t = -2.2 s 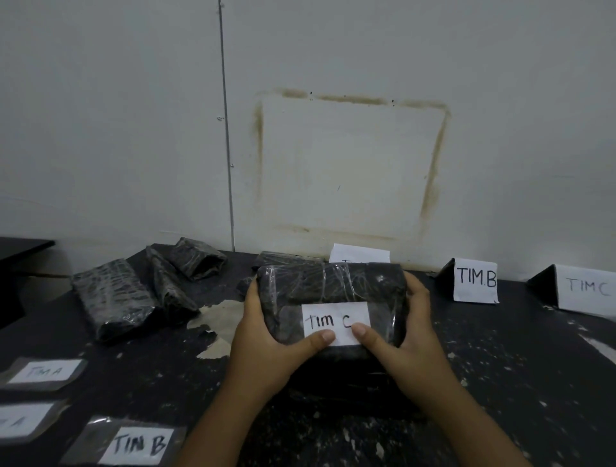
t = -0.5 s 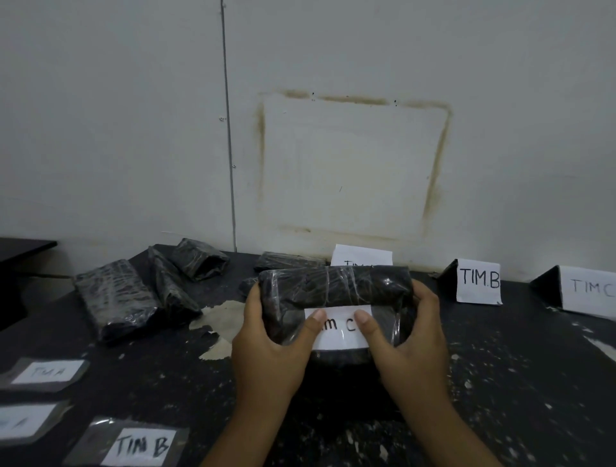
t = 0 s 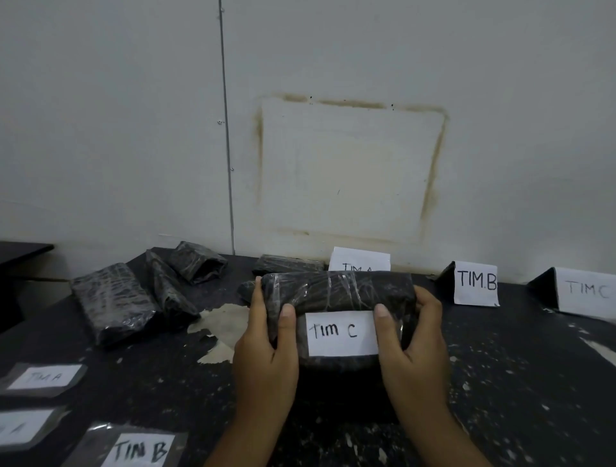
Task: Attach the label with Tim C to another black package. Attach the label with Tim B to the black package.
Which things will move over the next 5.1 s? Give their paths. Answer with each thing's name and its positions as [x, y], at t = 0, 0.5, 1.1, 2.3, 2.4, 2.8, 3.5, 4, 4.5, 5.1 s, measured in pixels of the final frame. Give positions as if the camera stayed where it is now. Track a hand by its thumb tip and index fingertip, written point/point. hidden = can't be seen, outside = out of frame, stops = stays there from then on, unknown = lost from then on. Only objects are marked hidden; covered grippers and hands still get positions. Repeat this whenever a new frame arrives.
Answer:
large black package labeled Tim C: [339, 318] [342, 318] [335, 316] [340, 316] [338, 315] [336, 316] [348, 368] [363, 434] [379, 452] [379, 452]
left hand: [291, 305]/[259, 275] [330, 328]/[269, 274] [299, 306]/[258, 269] [302, 311]/[264, 272] [294, 308]/[259, 270] [332, 343]/[263, 266] [342, 418]/[268, 313] [320, 433]/[277, 360] [304, 429]/[277, 363] [91, 464]/[111, 452]
right hand: [372, 307]/[400, 285] [354, 317]/[410, 280] [337, 334]/[392, 277] [388, 307]/[404, 281] [394, 308]/[402, 281] [349, 344]/[400, 266] [373, 408]/[427, 311] [450, 440]/[442, 374] [485, 444]/[469, 391] outside

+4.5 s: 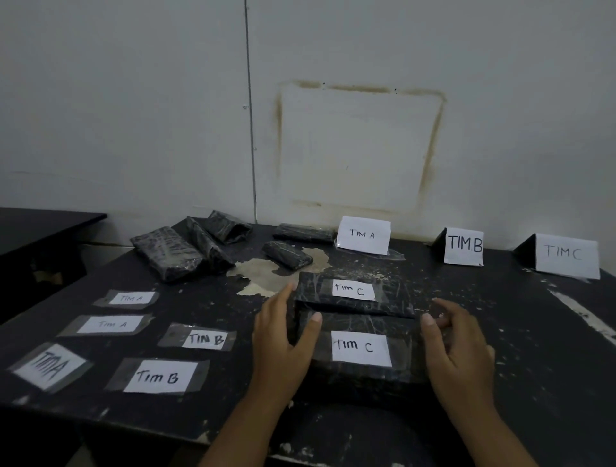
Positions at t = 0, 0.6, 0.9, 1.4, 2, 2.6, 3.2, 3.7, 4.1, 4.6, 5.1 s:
larger Tim B label: [160, 376] [160, 376] [160, 376] [156, 376] [143, 371] [187, 264] [198, 247] [214, 247] [221, 241] [242, 227] [290, 232]
long black wrapped package: [167, 252] [167, 252] [167, 252] [167, 252] [167, 252] [167, 252] [167, 252] [175, 242] [157, 241] [198, 199] [286, 243]
left hand: [318, 313]/[299, 278] [184, 333]/[198, 324] [161, 356]/[179, 338] [166, 356]/[167, 355] [150, 350]/[152, 351] [155, 261]/[144, 263] [178, 259]/[160, 276] [203, 260]/[157, 266] [156, 247]/[134, 248] [138, 195]/[115, 181] [233, 219]/[234, 205]
right hand: [431, 317]/[431, 299] [234, 342]/[226, 343] [194, 346]/[190, 332] [176, 363]/[185, 347] [165, 356]/[174, 359] [219, 259]/[220, 267] [227, 249]/[227, 256] [242, 248]/[242, 256] [249, 244]/[248, 251] [271, 224]/[272, 228] [310, 226]/[315, 231]

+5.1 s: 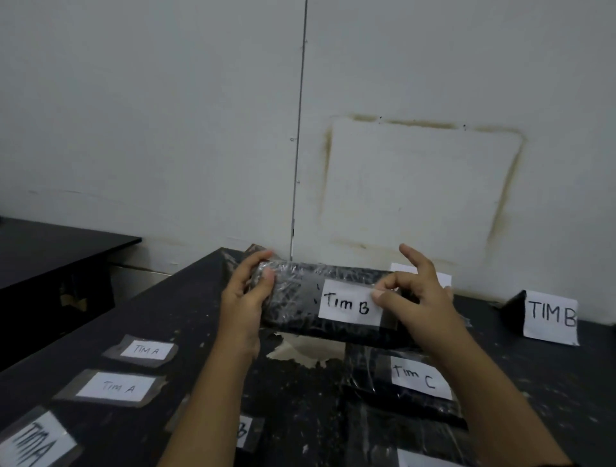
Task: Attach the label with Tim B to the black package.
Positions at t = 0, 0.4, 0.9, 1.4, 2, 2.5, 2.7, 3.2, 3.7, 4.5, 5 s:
larger Tim B label: [349, 303] [351, 314] [351, 320] [347, 310] [353, 314] [359, 316] [358, 316] [368, 317] [363, 313] [354, 309] [364, 313]
long black wrapped package: [332, 301] [335, 314] [339, 318] [335, 306] [345, 306] [345, 306] [343, 307] [354, 310] [347, 304] [346, 308] [352, 310]
left hand: [273, 270]/[276, 253] [300, 293]/[278, 269] [313, 310]/[281, 273] [302, 302]/[270, 269] [329, 297]/[278, 266] [333, 300]/[283, 279] [326, 299]/[282, 281] [333, 298]/[296, 282] [323, 295]/[286, 277] [325, 314]/[285, 275] [336, 306]/[290, 277]
right hand: [370, 290]/[378, 298] [370, 298]/[377, 306] [371, 306]/[378, 315] [366, 298]/[403, 259] [359, 292]/[419, 246] [360, 291]/[427, 243] [368, 288]/[416, 246] [357, 295]/[431, 249] [372, 287]/[407, 242] [386, 309]/[399, 254] [356, 317]/[404, 256]

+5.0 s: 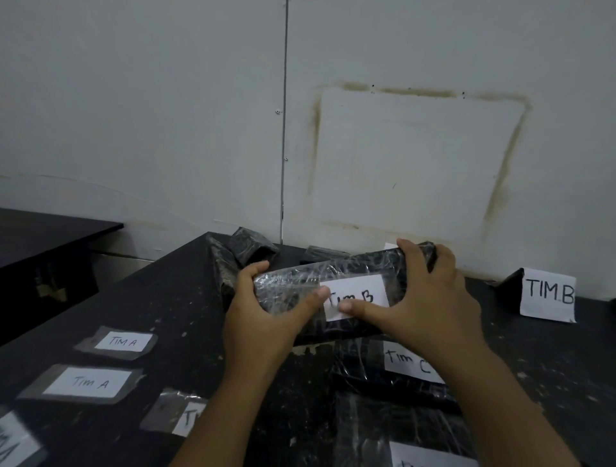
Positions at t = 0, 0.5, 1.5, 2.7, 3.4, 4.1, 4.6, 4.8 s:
larger Tim B label: [354, 297] [346, 297] [360, 294] [349, 302] [355, 301] [319, 294] [319, 302] [316, 304]
long black wrapped package: [342, 294] [335, 294] [345, 289] [337, 300] [344, 299] [319, 292] [319, 298] [313, 300]
left hand: [323, 291]/[274, 260] [309, 284]/[267, 259] [310, 279]/[274, 263] [311, 281]/[259, 248] [342, 310]/[259, 246] [264, 272]/[232, 244] [304, 294]/[243, 245] [301, 289]/[238, 241]
right hand: [344, 301]/[398, 235] [363, 279]/[389, 240] [381, 254]/[411, 226] [345, 280]/[403, 239] [381, 266]/[402, 240] [350, 287]/[374, 238] [324, 297]/[375, 251] [324, 298]/[373, 256]

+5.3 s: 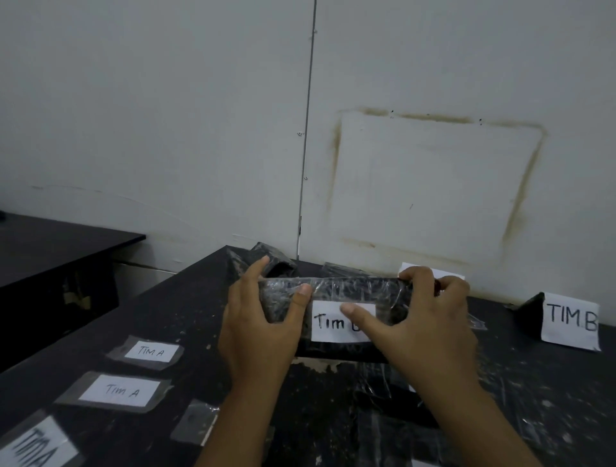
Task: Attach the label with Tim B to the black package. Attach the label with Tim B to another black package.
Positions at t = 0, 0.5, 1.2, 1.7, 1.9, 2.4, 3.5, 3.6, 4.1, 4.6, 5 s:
larger Tim B label: [343, 322] [286, 302] [281, 310] [292, 313] [287, 326] stops
long black wrapped package: [337, 317] [283, 305] [275, 314] [285, 316] [285, 330] [286, 333] stops
smaller Tim B label: [205, 426] [205, 426] [205, 426] [205, 426] [205, 426] [205, 426] [205, 426] [205, 426] [209, 460] [199, 465] [189, 465]
left hand: [310, 290]/[267, 253] [257, 285]/[197, 272] [222, 296]/[210, 286] [236, 315]/[222, 289] [229, 321]/[221, 293] [232, 320]/[218, 300] [221, 423]/[237, 396] [225, 427]/[240, 398] [224, 425]/[232, 410] [228, 409]/[228, 407] [217, 403]/[220, 405]
right hand: [349, 308]/[399, 275] [334, 303]/[346, 264] [316, 343]/[322, 301] [325, 345]/[328, 304] [323, 354]/[328, 316] [320, 349]/[331, 302] [254, 423]/[253, 394] [249, 423]/[252, 396] [247, 421]/[257, 391] [245, 410]/[254, 396] [238, 404]/[248, 398]

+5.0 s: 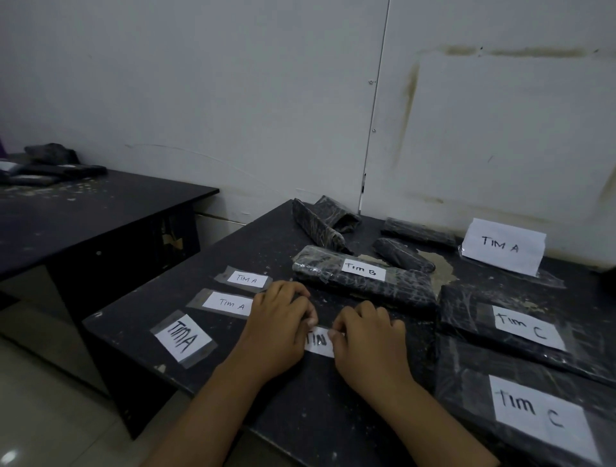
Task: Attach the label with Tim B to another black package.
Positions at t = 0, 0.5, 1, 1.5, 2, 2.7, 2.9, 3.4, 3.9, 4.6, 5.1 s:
smaller Tim B label: [320, 341] [316, 332] [334, 292] [441, 249] [499, 244] [514, 237] [498, 240] [469, 260] [478, 259] [479, 258] [488, 266]
small black wrapped package: [404, 255] [404, 255] [404, 255] [404, 255] [413, 255] [446, 231] [461, 248] [494, 250] [489, 252] [491, 251] [497, 256]
left hand: [308, 320]/[311, 322] [302, 312]/[306, 314] [290, 286]/[289, 262] [378, 254]/[381, 239] [406, 242]/[376, 234] [429, 231]/[403, 200] [424, 243]/[425, 222] [417, 224]/[443, 226] [448, 251]/[444, 227] [436, 245]/[442, 217] [460, 246]/[445, 238]
right hand: [327, 321]/[333, 319] [315, 320]/[331, 331] [342, 277]/[357, 294] [455, 232]/[459, 248] [510, 233]/[514, 242] [526, 237]/[524, 239] [516, 240]/[507, 238] [490, 252]/[486, 264] [495, 249]/[502, 260] [504, 246]/[514, 233] [473, 253]/[499, 244]

